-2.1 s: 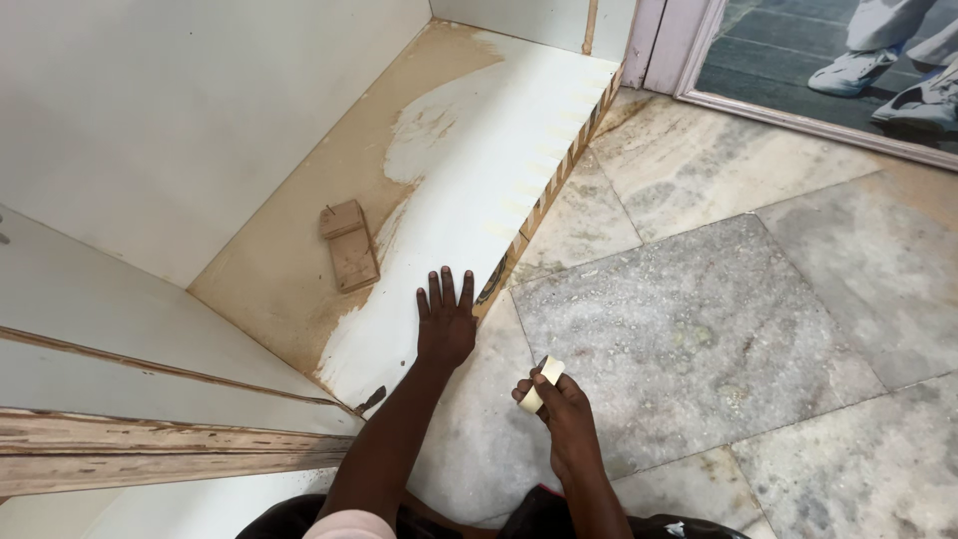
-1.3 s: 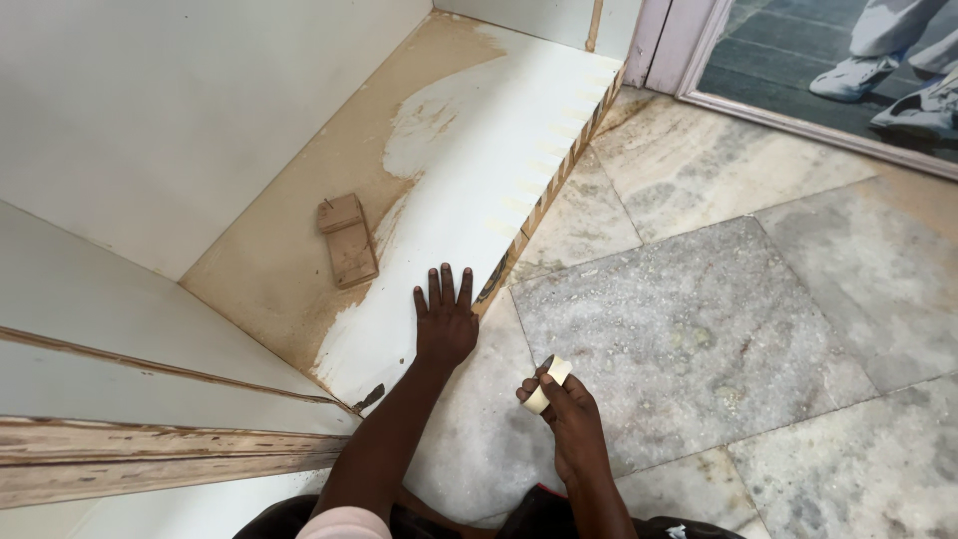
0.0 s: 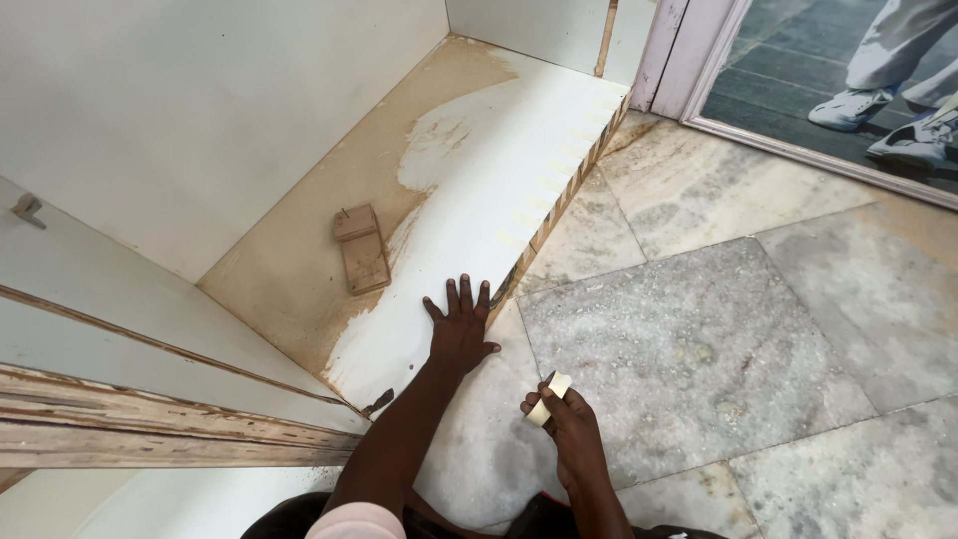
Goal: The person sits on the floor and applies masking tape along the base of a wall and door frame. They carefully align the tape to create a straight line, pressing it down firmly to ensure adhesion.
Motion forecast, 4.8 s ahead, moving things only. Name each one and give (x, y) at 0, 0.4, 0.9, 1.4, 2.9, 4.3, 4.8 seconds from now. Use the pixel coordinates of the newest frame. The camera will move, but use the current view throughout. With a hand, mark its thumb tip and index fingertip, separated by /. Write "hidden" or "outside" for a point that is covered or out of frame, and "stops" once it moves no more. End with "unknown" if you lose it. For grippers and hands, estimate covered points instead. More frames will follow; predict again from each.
roll of masking tape: (548, 398) (547, 400) (549, 402) (547, 403) (550, 366) (533, 271) (500, 298)
left hand: (501, 351)/(483, 284) (499, 355)/(482, 284) (497, 357)/(482, 282) (491, 363)/(482, 282) (545, 363)/(539, 347) (489, 245)/(484, 244) (462, 276)/(456, 275)
right hand: (545, 390)/(539, 387) (544, 389)/(538, 388) (546, 390)/(541, 389) (544, 392)/(540, 391) (537, 379)/(542, 382) (534, 261)/(538, 260) (489, 278)/(498, 279)

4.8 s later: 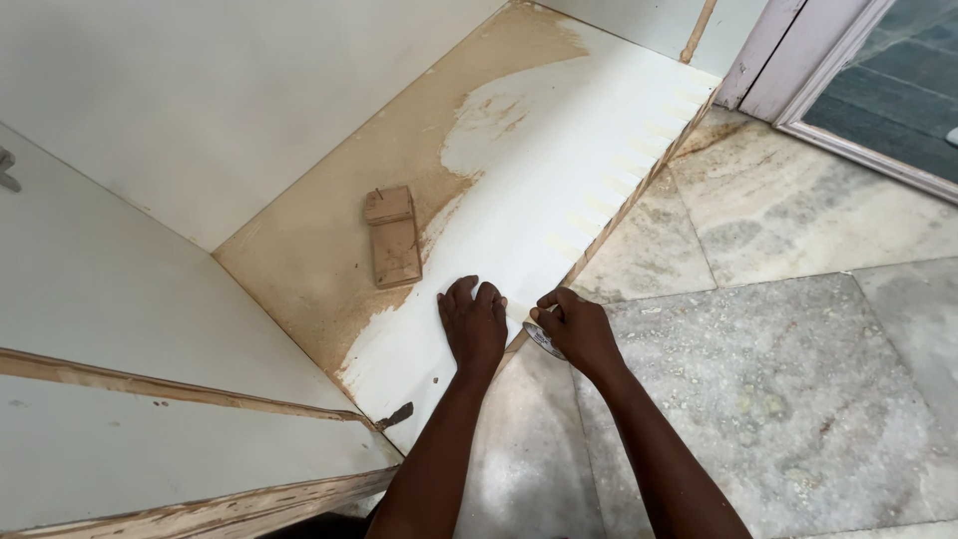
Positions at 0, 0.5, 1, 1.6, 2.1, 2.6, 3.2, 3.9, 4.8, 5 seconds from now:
roll of masking tape: (545, 337) (537, 333) (552, 355) (571, 342) (576, 327) (566, 335) (538, 335) (534, 337) (549, 356) (552, 361)
left hand: (501, 301)/(495, 299) (495, 298)/(487, 293) (507, 305)/(485, 308) (508, 292)/(497, 298) (520, 279)/(500, 237) (507, 269)/(505, 280) (491, 289)/(485, 295) (489, 294)/(480, 292) (499, 299)/(486, 295) (510, 327)/(494, 301)
right hand: (535, 312)/(544, 312) (520, 311)/(531, 315) (538, 324)/(547, 326) (562, 307)/(565, 311) (585, 309)/(581, 311) (564, 316)/(565, 313) (526, 318)/(534, 324) (527, 320)/(532, 326) (534, 327)/(536, 332) (537, 329)/(539, 335)

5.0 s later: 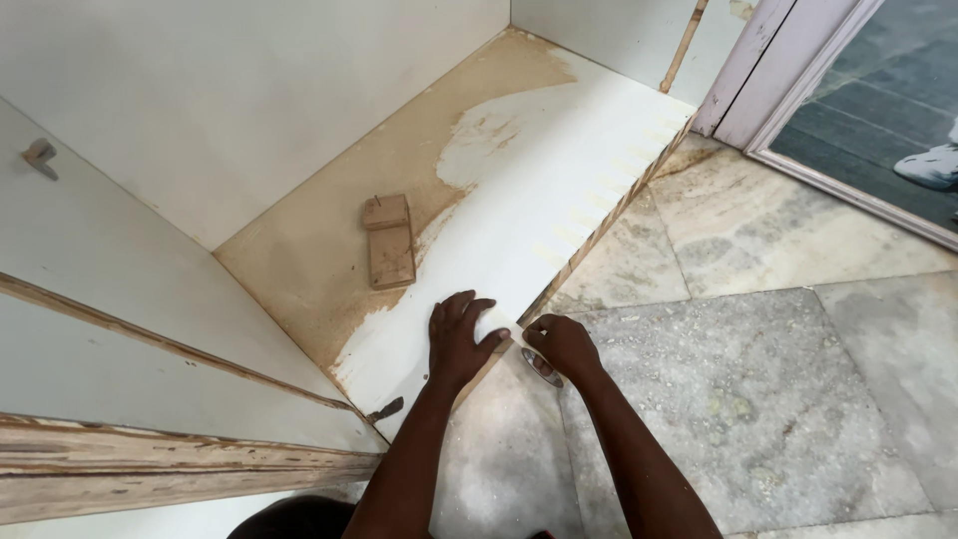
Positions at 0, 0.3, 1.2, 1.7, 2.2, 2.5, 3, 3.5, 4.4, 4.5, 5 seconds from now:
roll of masking tape: (542, 364) (544, 367) (547, 380) (543, 385) (539, 375) (540, 374) (535, 384) (525, 379) (524, 362) (520, 360) (509, 363)
right hand: (528, 333)/(530, 340) (529, 334)/(531, 342) (528, 344)/(533, 352) (521, 348)/(531, 361) (509, 339)/(525, 351) (512, 339)/(525, 350) (519, 353)/(522, 362) (515, 353)/(513, 363) (519, 353)/(534, 338) (512, 356)/(529, 336) (505, 360)/(524, 342)

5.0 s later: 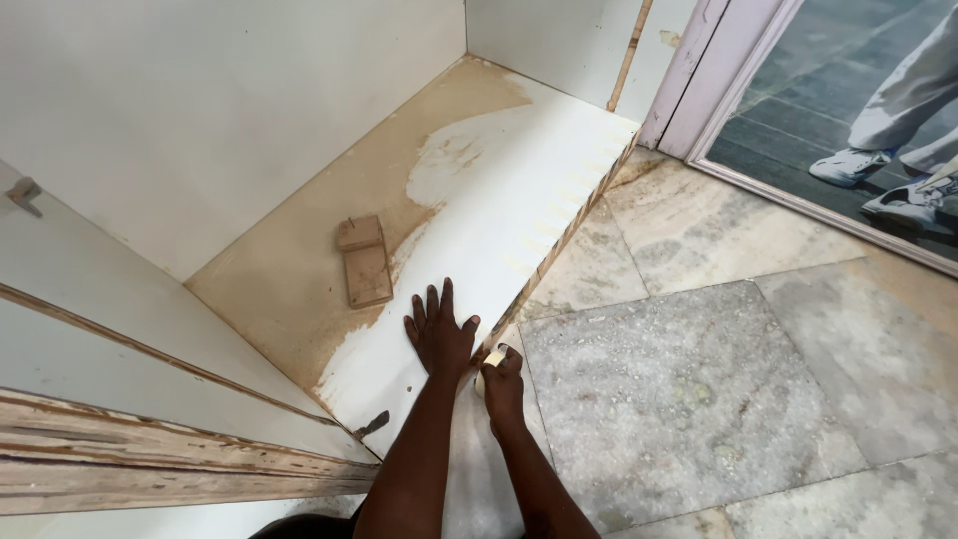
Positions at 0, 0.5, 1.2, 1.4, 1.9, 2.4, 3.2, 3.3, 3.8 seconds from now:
roll of masking tape: (491, 370) (508, 405) (542, 364) (536, 351) (535, 310) stops
left hand: (475, 320)/(445, 280) (450, 308)/(438, 277) (542, 344)/(531, 335) (530, 329)/(523, 333) (489, 283)/(484, 286) (487, 281)/(481, 282) (487, 284)/(480, 285) (487, 285)/(480, 285) (485, 285)/(473, 280)
right hand: (486, 367)/(504, 349) (504, 396)/(513, 374) (535, 370)/(535, 335) (531, 357)/(536, 321) (527, 305)/(534, 295) (532, 301)/(536, 297) (532, 304)/(532, 305) stops

